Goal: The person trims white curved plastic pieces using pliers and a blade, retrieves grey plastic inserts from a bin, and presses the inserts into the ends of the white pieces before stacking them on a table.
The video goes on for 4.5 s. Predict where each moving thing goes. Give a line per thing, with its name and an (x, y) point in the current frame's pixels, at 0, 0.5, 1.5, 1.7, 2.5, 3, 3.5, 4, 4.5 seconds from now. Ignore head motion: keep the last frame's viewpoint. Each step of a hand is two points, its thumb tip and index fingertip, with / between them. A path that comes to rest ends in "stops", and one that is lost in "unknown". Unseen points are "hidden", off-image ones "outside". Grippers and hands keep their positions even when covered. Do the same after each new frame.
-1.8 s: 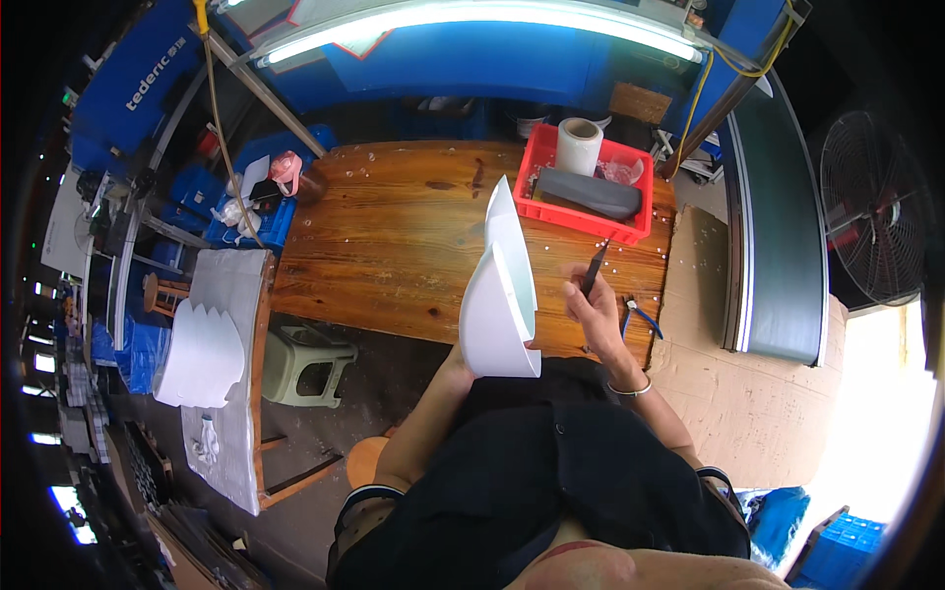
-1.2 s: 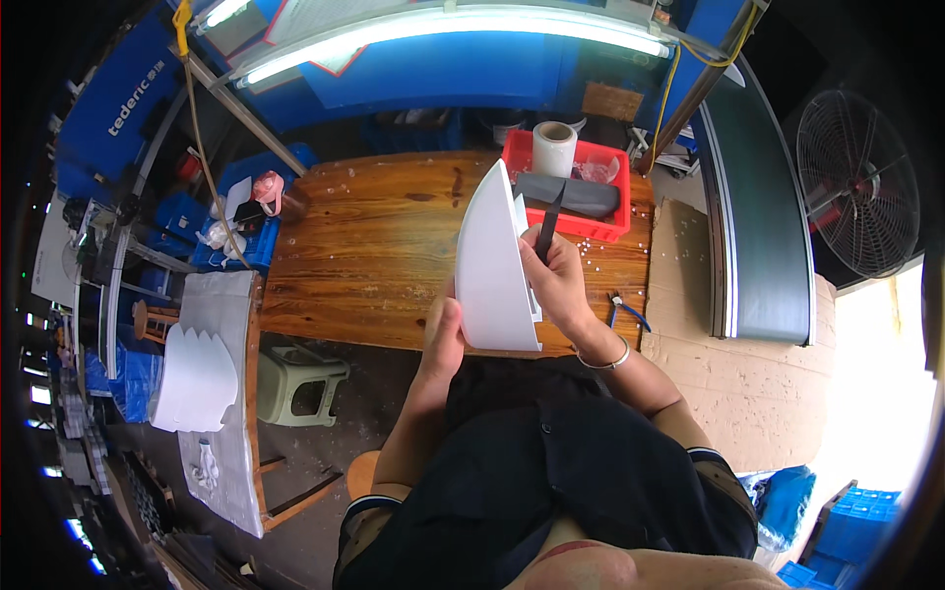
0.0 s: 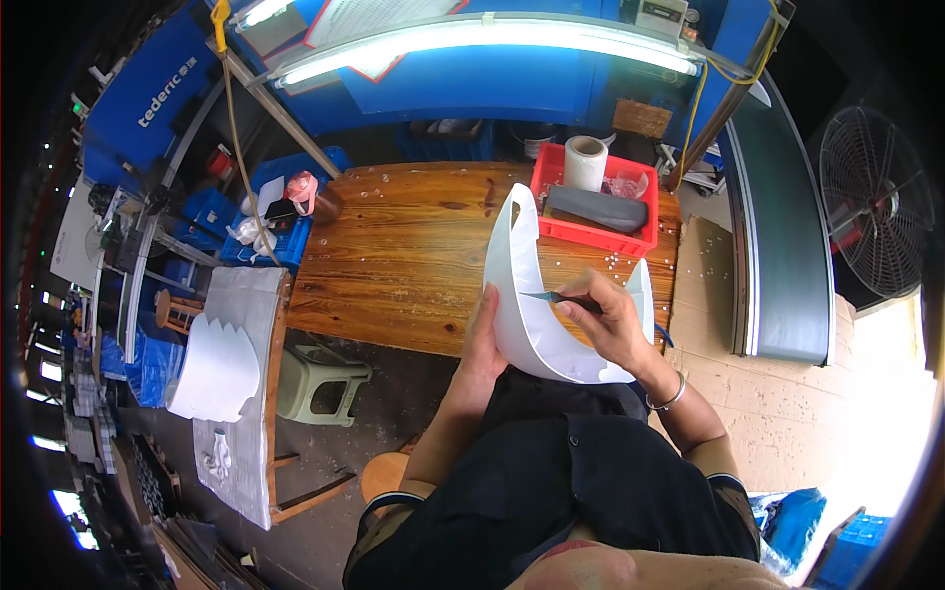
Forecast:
white curved plastic piece: (543, 344) (548, 351) (555, 352) (557, 354) (554, 353) (558, 355) (561, 357) stops
dark-handled trimming blade: (561, 298) (560, 303) (568, 291) (570, 300) (569, 298) (578, 283) (580, 274) (584, 257) (591, 228)
left hand: (486, 289)/(511, 274) (489, 288)/(526, 279) (500, 295)/(528, 285) (501, 291)/(533, 284) (499, 293)/(528, 282) (514, 299)/(531, 284) (519, 302)/(536, 288) (524, 311)/(540, 297) (532, 318)/(544, 300)
right hand: (562, 309)/(569, 298) (559, 311)/(570, 303) (568, 300)/(583, 293) (569, 306)/(582, 297) (570, 305)/(584, 298) (574, 292)/(592, 288) (577, 281)/(594, 279) (582, 263)/(600, 263) (590, 235)/(606, 239)

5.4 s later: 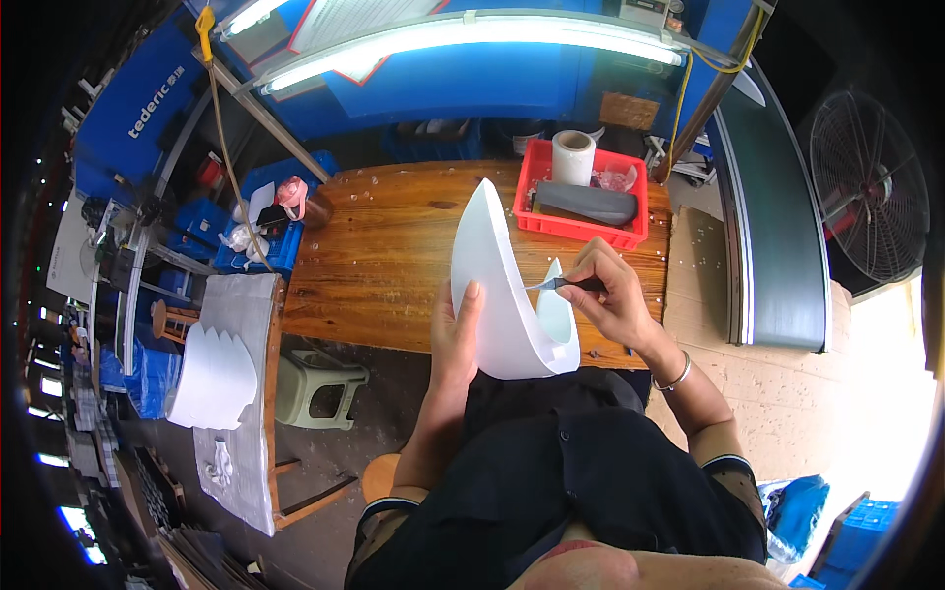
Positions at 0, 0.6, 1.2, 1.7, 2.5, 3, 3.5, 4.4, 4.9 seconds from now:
white curved plastic piece: (511, 324) (518, 329) (522, 332) (524, 330) (524, 331) (530, 333) (537, 331) (517, 296) (506, 303)
dark-handled trimming blade: (564, 283) (562, 292) (559, 279) (563, 285) (563, 274) (567, 252) (568, 227) (557, 256) (572, 174)
left hand: (474, 285)/(480, 270) (483, 281)/(492, 273) (491, 283)/(498, 270) (490, 279)/(499, 267) (495, 283)/(500, 270) (505, 288)/(511, 277) (514, 295)/(518, 282) (513, 303)/(490, 277) (504, 318)/(476, 294)
right hand: (565, 291)/(578, 280) (563, 299)/(576, 291) (564, 288)/(577, 279) (565, 296)/(580, 285) (562, 282)/(579, 275) (568, 259)/(584, 256) (569, 236)/(586, 233) (525, 294)/(544, 272) (554, 174)/(554, 184)

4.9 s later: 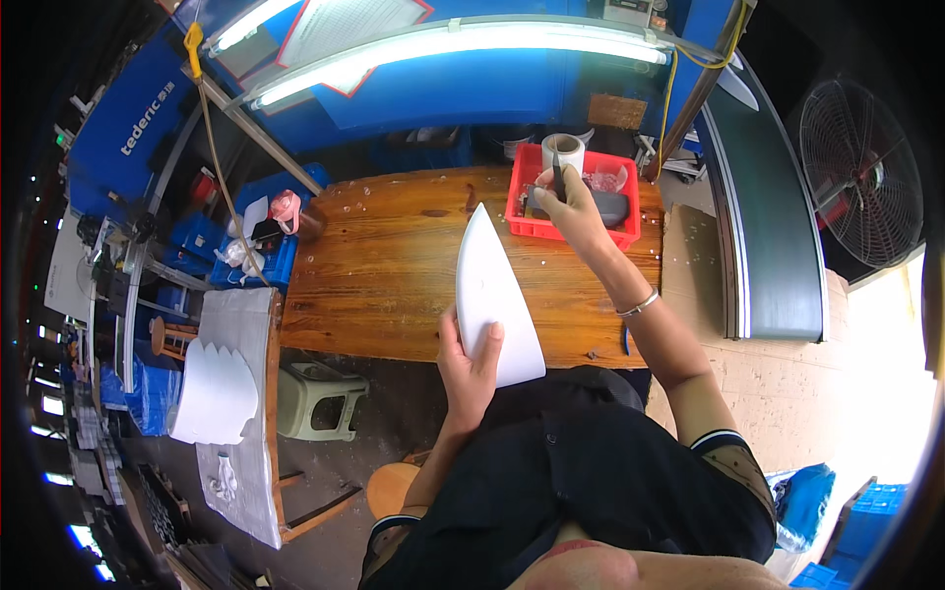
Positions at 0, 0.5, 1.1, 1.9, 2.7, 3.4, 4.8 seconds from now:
white curved plastic piece: (499, 310) (494, 308) (495, 316) (463, 343) (410, 420) (406, 441) (404, 438)
dark-handled trimming blade: (558, 178) (531, 240) (519, 225) (572, 186) (554, 297) (555, 306) (547, 298)
left hand: (497, 325)/(469, 303) (495, 322)/(463, 300) (494, 331)/(471, 304) (393, 310)/(412, 292) (446, 289)/(487, 279) (491, 307)/(524, 301) (446, 319)/(489, 308)
right hand: (541, 180)/(541, 190) (518, 254)/(514, 271) (493, 226)/(511, 249) (548, 191)/(566, 200) (543, 304)/(537, 276) (557, 313)/(573, 304) (550, 304)/(568, 294)

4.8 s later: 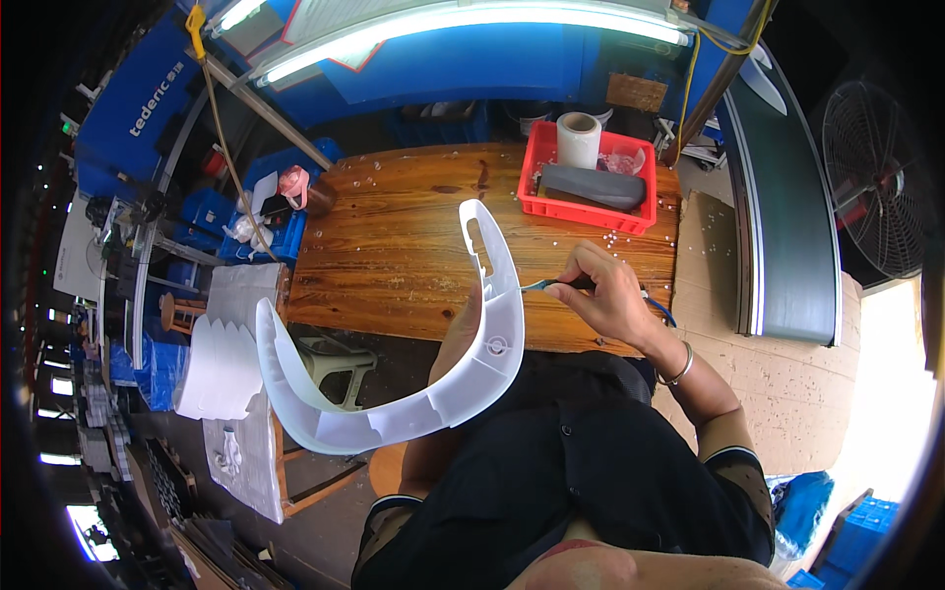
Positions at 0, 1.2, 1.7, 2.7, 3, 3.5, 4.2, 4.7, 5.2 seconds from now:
white curved plastic piece: (403, 419) (410, 421) (404, 412) (407, 431) (409, 434) (409, 436) (409, 440) stops
dark-handled trimming blade: (557, 283) (560, 228) (560, 261) (557, 288) (562, 276) (561, 263) (564, 238) (574, 246) (562, 246)
left hand: (452, 299)/(496, 289) (508, 313)/(551, 297) (476, 296)/(515, 276) (471, 297)/(515, 279) (477, 309)/(528, 289) (492, 323)/(538, 295) (514, 328)/(553, 305) stops
right hand: (559, 289)/(578, 280) (556, 238)/(576, 233) (552, 264)/(565, 263) (541, 294)/(560, 289) (544, 280)/(564, 277) (546, 264)/(567, 261) (549, 239)/(570, 236) (556, 246)/(573, 246) (547, 252)/(564, 251)

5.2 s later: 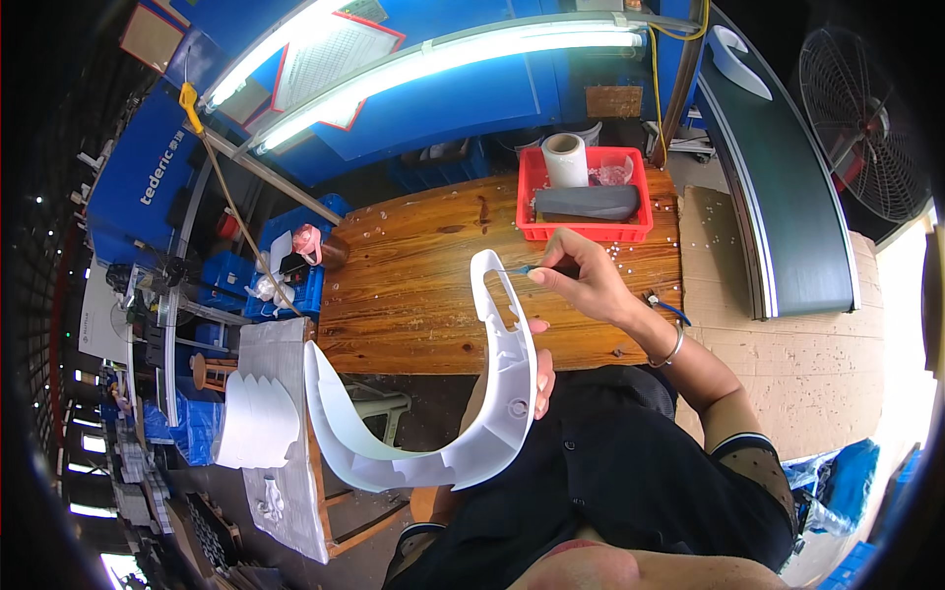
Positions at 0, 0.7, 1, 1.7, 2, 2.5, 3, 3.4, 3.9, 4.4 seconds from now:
white curved plastic piece: (424, 468) (422, 471) (424, 463) (424, 468) (424, 469) (427, 465) (419, 446) (431, 399) (476, 364) (511, 336)
dark-handled trimming blade: (533, 268) (534, 235) (530, 209) (558, 260) (555, 258) (549, 234) (555, 222) (607, 306) stops
left hand: (515, 353)/(546, 321) (519, 358)/(548, 323) (532, 348)/(567, 327) (600, 313)/(618, 299) (589, 329)/(606, 315) (465, 391)/(489, 375) (486, 363)/(505, 351) (515, 320)/(528, 315) (485, 343)/(508, 342) (468, 337)/(478, 350)
right hand: (538, 275)/(554, 271) (522, 253)/(537, 247) (508, 229)/(522, 238) (565, 265)/(586, 254) (560, 267)/(582, 253) (535, 252)/(551, 253) (560, 234)/(567, 237) (572, 301)/(586, 302) (570, 326)/(571, 345) (563, 310)/(568, 323)

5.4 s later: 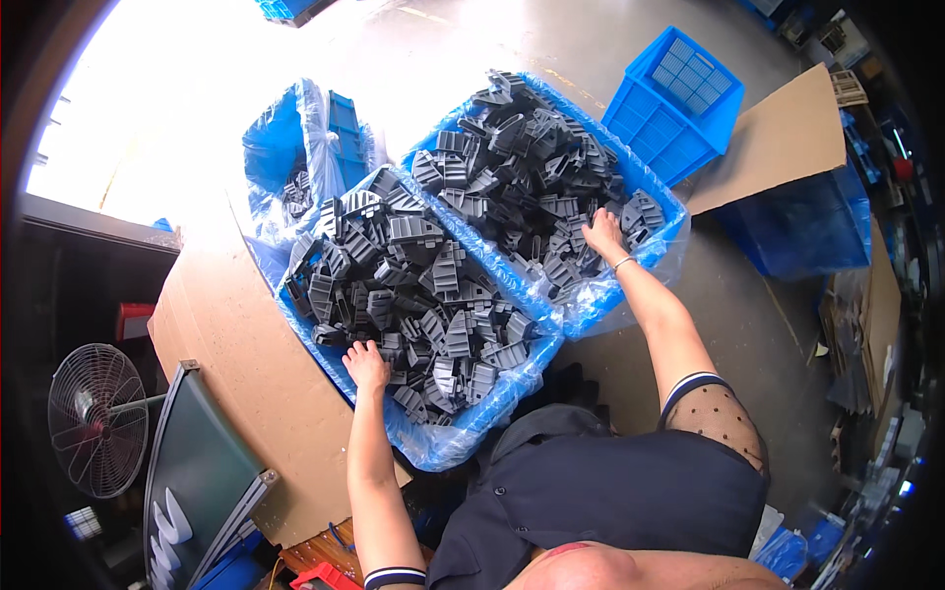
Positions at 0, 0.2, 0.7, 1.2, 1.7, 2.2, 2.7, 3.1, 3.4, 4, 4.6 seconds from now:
grey ribbed plastic insert: hidden hidden (361, 461) (479, 584) outside outside outside outside stops
grey ribbed plastic insert: hidden hidden (556, 195) (399, 559) (386, 585) (386, 568) (387, 583) stops
left hand: (385, 364)/(370, 346) (387, 373)/(379, 360) (347, 464)/(350, 450) outside/(472, 581) outside outside outside outside outside stops
right hand: (582, 226)/(597, 215) (566, 233)/(583, 217) (567, 190)/(562, 185) (400, 558)/(401, 556) (393, 588)/(386, 574) (399, 569)/(389, 561) (398, 582)/(385, 576) (399, 581)/(385, 576) (401, 581)/(386, 576) stops

